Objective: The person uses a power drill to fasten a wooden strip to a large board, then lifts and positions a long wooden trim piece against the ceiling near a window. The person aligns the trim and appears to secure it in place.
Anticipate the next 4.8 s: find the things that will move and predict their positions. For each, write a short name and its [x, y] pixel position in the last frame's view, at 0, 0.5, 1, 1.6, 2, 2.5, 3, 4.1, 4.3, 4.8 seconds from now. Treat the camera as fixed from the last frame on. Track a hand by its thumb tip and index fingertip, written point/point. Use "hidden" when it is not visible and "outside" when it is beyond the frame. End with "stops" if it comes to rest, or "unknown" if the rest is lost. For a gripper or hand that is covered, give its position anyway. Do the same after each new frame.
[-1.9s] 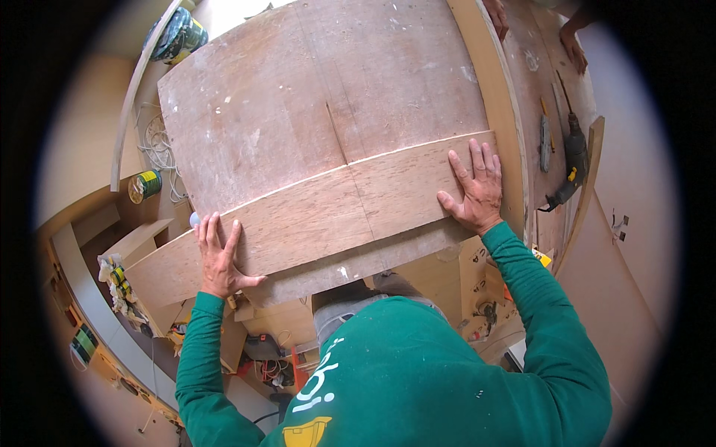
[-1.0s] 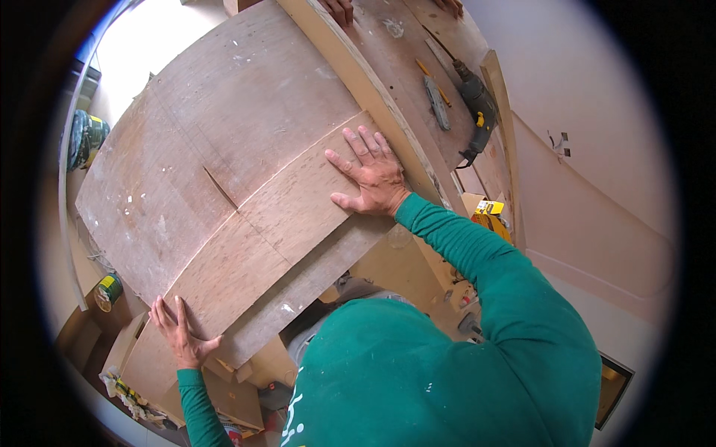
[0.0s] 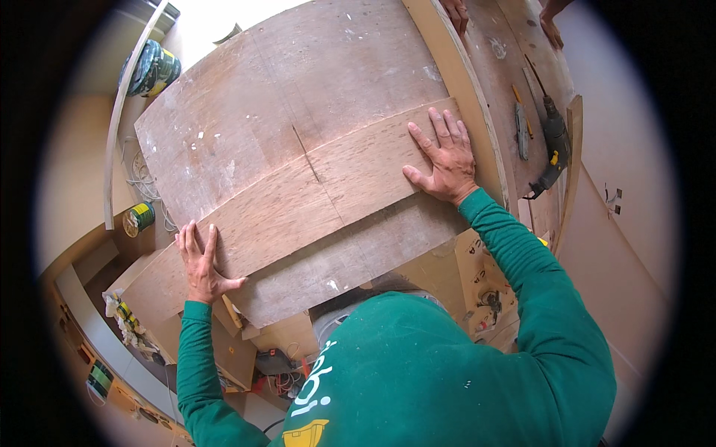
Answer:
long plywood plank: [229, 237] [227, 233] [226, 231] [225, 229] [225, 228] [222, 224] [218, 220] [281, 284] [294, 294] [244, 384]
short plywood offcut: [392, 159] [390, 155] [388, 152] [387, 150] [387, 147] [387, 143] [382, 127] [487, 40] [591, 172] [538, 166]
left hand: [246, 278]/[212, 226] [247, 276]/[212, 225] [244, 272]/[210, 221] [242, 270]/[209, 219] [242, 269]/[208, 217] [239, 267]/[209, 216] [235, 262]/[207, 211] [295, 337]/[259, 310] [327, 347]/[282, 330] [347, 415]/[306, 397]
right hand: [408, 168]/[410, 126] [407, 166]/[410, 124] [406, 163]/[410, 121] [406, 160]/[410, 118] [406, 157]/[410, 117] [405, 154]/[410, 113] [398, 136]/[405, 94] [550, 118]/[563, 94] [605, 217]/[604, 199] [554, 202]/[553, 192]

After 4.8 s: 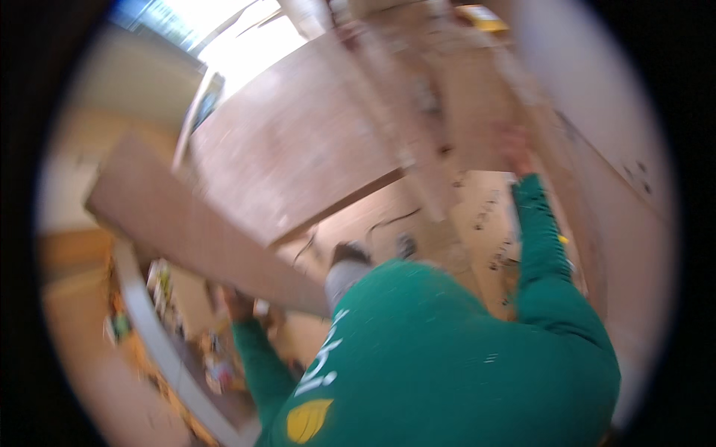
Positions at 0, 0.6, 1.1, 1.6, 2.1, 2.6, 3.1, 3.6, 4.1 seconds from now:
long plywood plank: [190, 235] [209, 261] [240, 323] [286, 388] [337, 133] [368, 104] [349, 131] stops
short plywood offcut: [475, 112] [541, 128] [460, 43] [414, 43] stops
left hand: [227, 272]/[216, 256] [155, 278]/[161, 242] [200, 366]/[195, 341] outside/[244, 419] [287, 268]/[256, 237] [380, 328]/[371, 329] [363, 346]/[366, 352] [327, 327]/[324, 327] [337, 319]/[338, 317]
right hand: [497, 133]/[498, 128] [551, 143]/[555, 145] [480, 40]/[480, 46] [405, 99]/[391, 77] [424, 176]/[423, 161] [386, 98]/[399, 96] [315, 270]/[312, 260] [325, 292]/[335, 297] [330, 282]/[338, 285]

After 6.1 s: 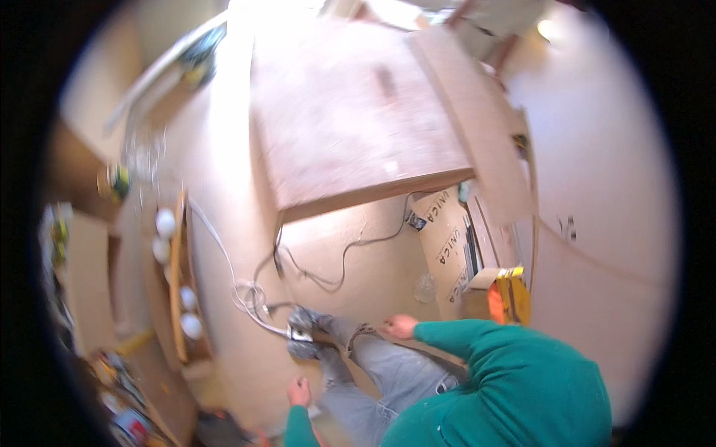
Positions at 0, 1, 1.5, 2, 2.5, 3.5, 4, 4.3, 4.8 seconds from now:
long plywood plank: [479, 117] [496, 109] outside outside outside outside outside outside outside
small paint-stained wooden table: hidden [413, 8] [413, 8] [413, 8] [413, 8] [413, 8] [413, 8] [413, 8] [404, 20]
left hand: [305, 380]/[300, 377] [242, 381]/[242, 388] [136, 257]/[135, 261] [113, 52]/[130, 50] outside outside outside outside unknown
right hand: [381, 327]/[384, 324] [538, 181]/[543, 186] [508, 63]/[492, 76] outside/[177, 8] [257, 4]/[249, 19] outside outside outside [397, 23]/[388, 30]

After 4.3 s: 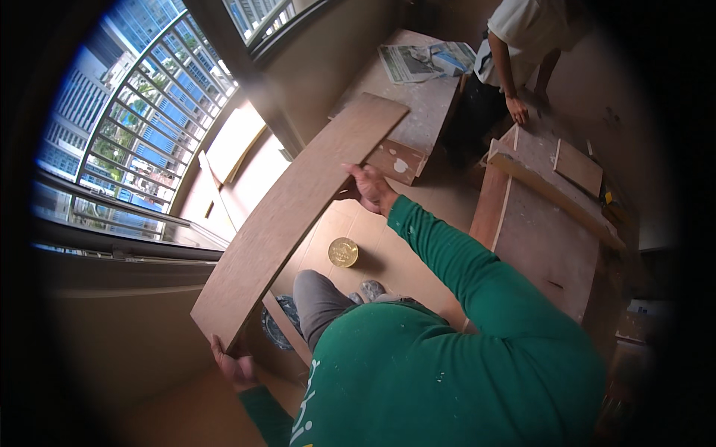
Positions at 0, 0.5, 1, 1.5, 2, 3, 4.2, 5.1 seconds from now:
long plywood plank: [289, 207] [257, 291] [265, 306] [253, 295] [214, 297] [242, 141] outside hidden
small paint-stained wooden table: [408, 106] [395, 113] [388, 141] [366, 188] [358, 188] [358, 188] [358, 188] hidden
left hand: [210, 338]/[216, 326] [204, 369]/[211, 365] [212, 353]/[217, 352] [202, 336]/[205, 332] [173, 347]/[175, 344] [193, 118]/[194, 118] outside unknown
right hand: [345, 163]/[338, 167] [412, 137]/[402, 142] [393, 176]/[385, 178] [358, 260]/[350, 264] [378, 247]/[383, 240] [377, 167]/[387, 164] [370, 203]/[379, 183] unknown

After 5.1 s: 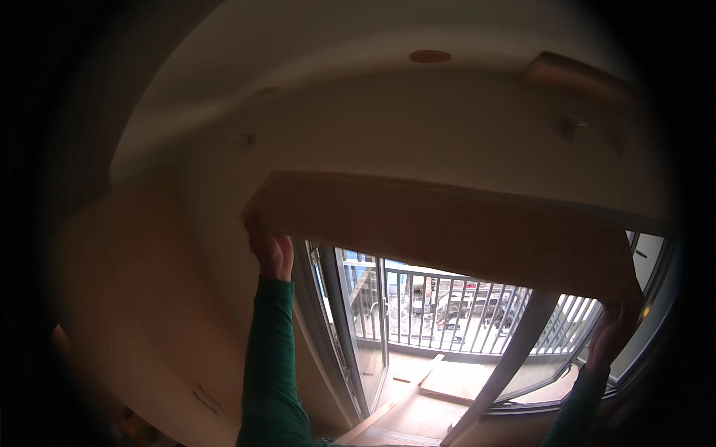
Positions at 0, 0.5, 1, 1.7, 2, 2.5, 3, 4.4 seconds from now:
long plywood plank: [447, 229] [400, 126] [367, 74] [336, 77] [347, 63] [351, 55] [343, 44] [336, 51]
left hand: [253, 212]/[261, 197] [210, 146]/[213, 137] [226, 137]/[225, 125] [253, 103]/[239, 98] [273, 92]/[244, 102] [283, 113]/[248, 105] [276, 118]/[242, 108] [281, 121]/[248, 105]
right hand: [630, 298]/[629, 280] [577, 211]/[574, 192] [498, 73]/[506, 62] [529, 94]/[521, 77] [554, 78]/[562, 60] [570, 74]/[578, 69] [596, 63]/[576, 61] [560, 53]/[578, 57]

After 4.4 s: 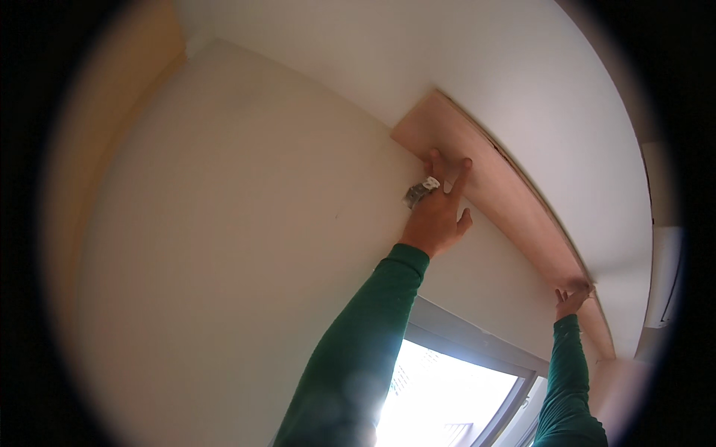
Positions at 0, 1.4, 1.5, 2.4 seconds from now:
long plywood plank: [509, 196] [506, 223] [505, 220] [526, 233]
left hand: [464, 210]/[466, 160] [361, 151]/[353, 123] [350, 145]/[348, 118] unknown
right hand: [593, 287]/[584, 284] [577, 277]/[576, 285] stops

